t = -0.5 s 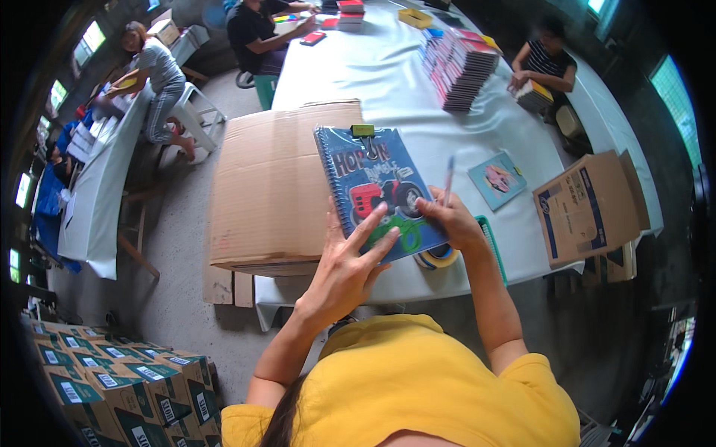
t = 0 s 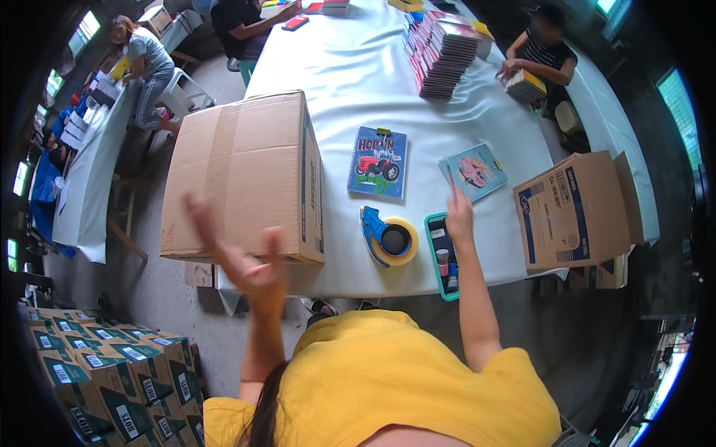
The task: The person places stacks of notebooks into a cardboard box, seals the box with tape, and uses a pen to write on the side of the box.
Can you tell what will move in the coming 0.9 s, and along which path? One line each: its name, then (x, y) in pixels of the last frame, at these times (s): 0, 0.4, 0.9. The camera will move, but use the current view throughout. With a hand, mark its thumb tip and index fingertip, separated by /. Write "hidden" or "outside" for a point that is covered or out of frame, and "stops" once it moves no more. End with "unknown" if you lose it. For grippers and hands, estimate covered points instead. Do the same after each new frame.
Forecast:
left hand: (272, 231)/(207, 206) (168, 272)/(148, 291) (174, 218)/(148, 219)
right hand: (449, 199)/(453, 183) (438, 245)/(450, 224) (331, 123)/(311, 126)

